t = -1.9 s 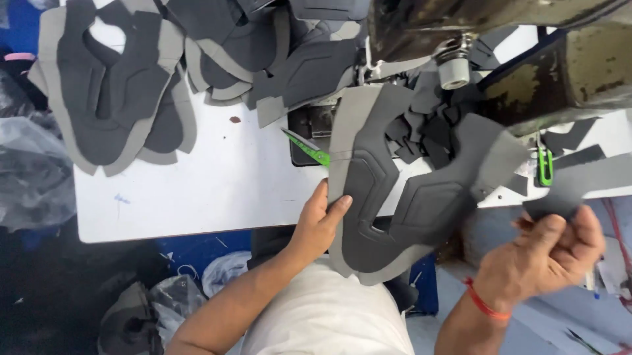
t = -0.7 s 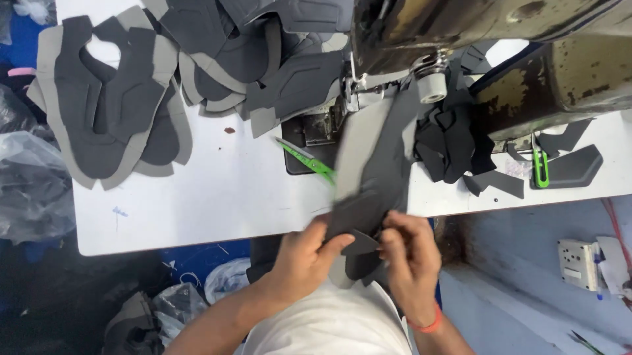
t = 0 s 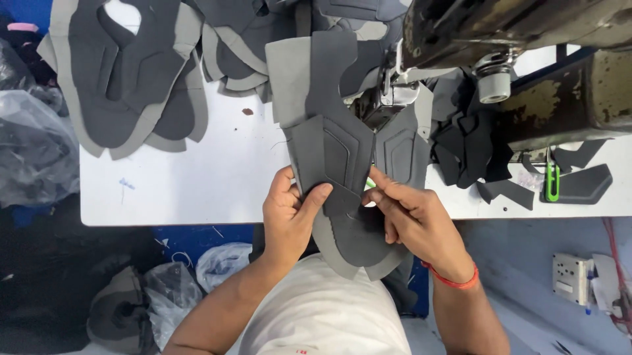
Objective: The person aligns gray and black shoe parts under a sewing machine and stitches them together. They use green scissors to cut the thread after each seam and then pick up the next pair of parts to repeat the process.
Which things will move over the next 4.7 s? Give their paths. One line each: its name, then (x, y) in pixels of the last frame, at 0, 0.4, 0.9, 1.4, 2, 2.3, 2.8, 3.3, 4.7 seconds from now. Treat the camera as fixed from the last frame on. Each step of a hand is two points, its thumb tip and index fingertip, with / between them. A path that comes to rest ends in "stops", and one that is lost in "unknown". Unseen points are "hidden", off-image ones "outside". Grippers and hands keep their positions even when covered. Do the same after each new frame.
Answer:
gray and black shoe upper: (348, 158) (349, 157) (353, 161) (358, 156) (357, 154) (358, 155) (382, 154) stops
left hand: (325, 187)/(314, 170) (329, 184)/(317, 165) (328, 187)/(331, 174) (343, 196)/(334, 160) (342, 197)/(342, 176) (350, 196)/(352, 182) (352, 195)/(350, 179) (355, 196)/(349, 181) (358, 195)/(357, 181)
right hand: (379, 199)/(369, 171) (367, 199)/(368, 169) (370, 200)/(376, 174) (372, 197)/(380, 173) (372, 198)/(379, 172) (386, 198)/(398, 173) (415, 209)/(429, 180) (416, 209)/(431, 182) (427, 205)/(438, 178)

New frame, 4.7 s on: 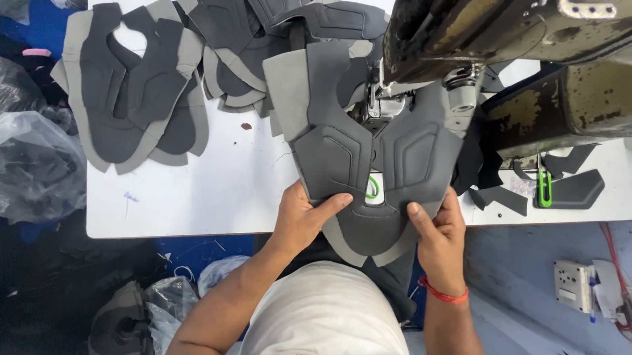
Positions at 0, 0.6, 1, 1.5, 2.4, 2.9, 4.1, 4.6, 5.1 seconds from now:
gray and black shoe upper: (367, 158) (344, 161) (351, 162) (365, 171) (368, 186) (391, 186) (387, 146) (385, 139) (389, 135)
dark gray overlay panel: (314, 168) (309, 168) (329, 177) (337, 179) (344, 203) (369, 208) (364, 149) (366, 147) (366, 143)
left hand: (347, 197)/(346, 185) (340, 197)/(337, 181) (338, 196)/(337, 175) (347, 172)/(342, 163) (330, 176)/(332, 187) (364, 172)/(359, 185) (362, 108)/(341, 131) (371, 123)/(349, 111) (366, 116)/(354, 105)
right hand: (414, 205)/(423, 180) (362, 197)/(362, 176) (369, 207)/(373, 190) (378, 214)/(382, 200) (388, 226)/(392, 213) (409, 236)/(412, 226) (402, 179)/(411, 148) (395, 173)/(424, 112) (397, 168)/(424, 109)

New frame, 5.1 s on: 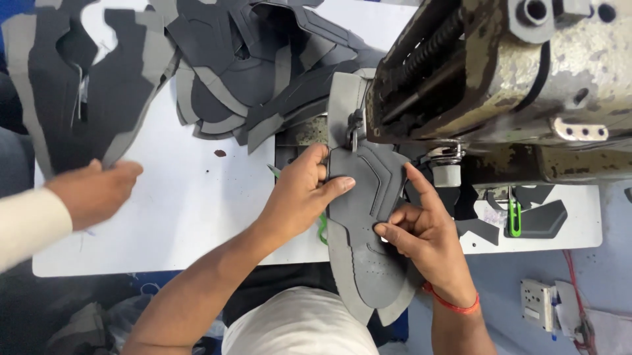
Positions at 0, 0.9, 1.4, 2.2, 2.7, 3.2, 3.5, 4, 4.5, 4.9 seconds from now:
gray and black shoe upper: (373, 195) (379, 174) (375, 169) (352, 155) (341, 161) (338, 165) (334, 155) (345, 153) (350, 169) (348, 170)
dark gray overlay panel: (351, 202) (360, 169) (363, 167) (360, 154) (350, 157) (353, 157) hidden hidden hidden hidden
left hand: (351, 180)/(338, 163) (347, 176)/(333, 137) (348, 151)/(340, 115) (349, 168)/(349, 119) (342, 171)/(360, 119) (340, 162)/(362, 114) (342, 144)/(362, 97) (347, 138)/(354, 87) (348, 140)/(365, 98) (351, 139)/(373, 104)
right hand: (381, 229)/(408, 166) (389, 191)/(408, 145) (389, 177)/(411, 166) (362, 170)/(388, 150) (381, 165)/(404, 139) (385, 158)/(385, 151) (387, 146)/(381, 151) (386, 192)/(341, 216) (367, 202)/(351, 198) (363, 206)/(346, 206)

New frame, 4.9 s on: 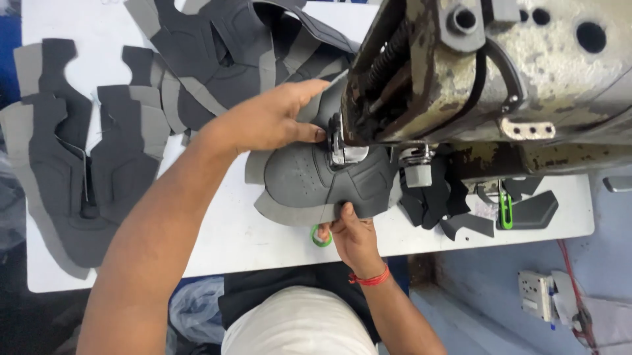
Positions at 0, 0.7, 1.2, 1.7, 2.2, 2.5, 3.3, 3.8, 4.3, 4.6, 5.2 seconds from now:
gray and black shoe upper: (331, 170) (353, 175) (351, 174) (324, 125) (323, 128) (314, 123) (310, 130) (303, 151) stops
green scissors: (321, 233) (321, 233) (321, 233) (321, 233) (321, 233) (321, 233) (321, 233) (302, 223) (296, 264) (176, 316) (214, 232)
gray and black shoe upper: (308, 49) (308, 49) (308, 49) (308, 49) (308, 49) (308, 49) (308, 49) (222, 28) (160, 56) (175, 101) (209, 168)
left hand: (328, 139)/(349, 103) (326, 140)/(341, 101) (327, 139)/(343, 103) (324, 158)/(306, 130) (326, 157)/(297, 126) (327, 158)/(293, 123) (298, 174)/(301, 173) (229, 92)/(200, 41) (114, 113)/(90, 75) (146, 180)/(114, 151) (159, 207)/(156, 178)
right hand: (348, 204)/(332, 206) (348, 209)/(341, 211) (350, 204)/(336, 203) (388, 177)/(397, 161) (370, 182)/(375, 168) (376, 166)/(385, 156) (389, 170)/(382, 164) (324, 242)/(335, 231) (318, 291)/(334, 283) (301, 312)/(257, 297) (222, 274)/(257, 215)

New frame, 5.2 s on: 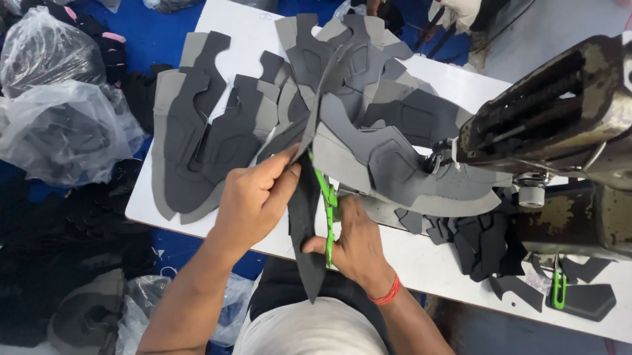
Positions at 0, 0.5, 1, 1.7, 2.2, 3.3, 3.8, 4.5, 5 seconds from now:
gray and black shoe upper: (400, 166) (400, 166) (400, 166) (395, 157) (391, 150) (403, 136) stops
green scissors: (328, 202) (329, 204) (360, 223) (370, 238) stops
gray and black shoe upper: (308, 158) (314, 166) (332, 70) stops
dark gray overlay panel: hidden hidden hidden hidden hidden (423, 213) (423, 210) (334, 237) (372, 234)
gray and black shoe upper: (205, 146) (205, 146) (205, 146) (205, 146) (205, 146) (205, 146) (197, 148) (189, 139) (279, 184)
left hand: (295, 168)/(301, 145) (306, 174)/(310, 152) (316, 78)/(283, 32) (409, 177)/(406, 175) (406, 181)/(404, 178) (394, 170)/(397, 182) (185, 163)/(152, 154) (175, 137)/(135, 119) (239, 204)/(237, 197)
right hand: (302, 247)/(337, 209) (303, 245)/(331, 227) (362, 251)/(384, 249) (445, 210)/(439, 195) (445, 209)/(438, 196) (411, 222)/(425, 220) (413, 225)/(425, 222) (354, 260)/(350, 249) (383, 262)/(382, 250)

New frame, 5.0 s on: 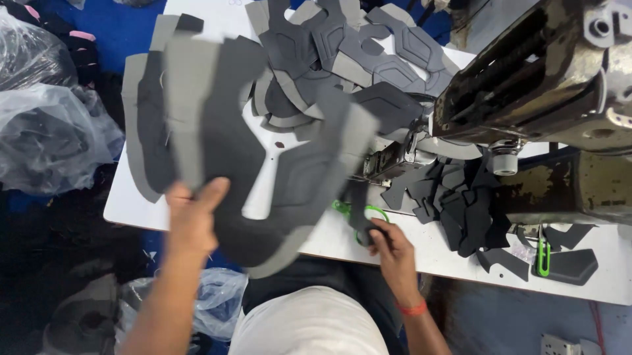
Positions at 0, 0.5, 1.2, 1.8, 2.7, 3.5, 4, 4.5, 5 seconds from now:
dark gray overlay panel: (358, 209) (352, 216) (250, 202) (253, 212) (251, 192) (249, 198) (246, 193) (241, 188) (241, 189)
gray and black shoe upper: (262, 163) (300, 192) (292, 188) (290, 192) (288, 180) (280, 184) (293, 179) (297, 175) (301, 177)
left hand: (223, 184)/(221, 178) (263, 212)/(261, 199) (260, 217)/(262, 206) (261, 227)/(261, 206) (265, 207)/(260, 192) (285, 218)/(286, 210) (282, 217)/(283, 205) (276, 211)/(273, 198) (278, 209)/(276, 197)
right hand: (371, 235)/(369, 224) (360, 240)/(357, 229) (274, 223)/(271, 213) (311, 203)/(311, 187) (308, 218)/(303, 189) (303, 218)/(302, 188) (341, 196)/(330, 192) (335, 194)/(333, 177) (339, 191)/(336, 175)

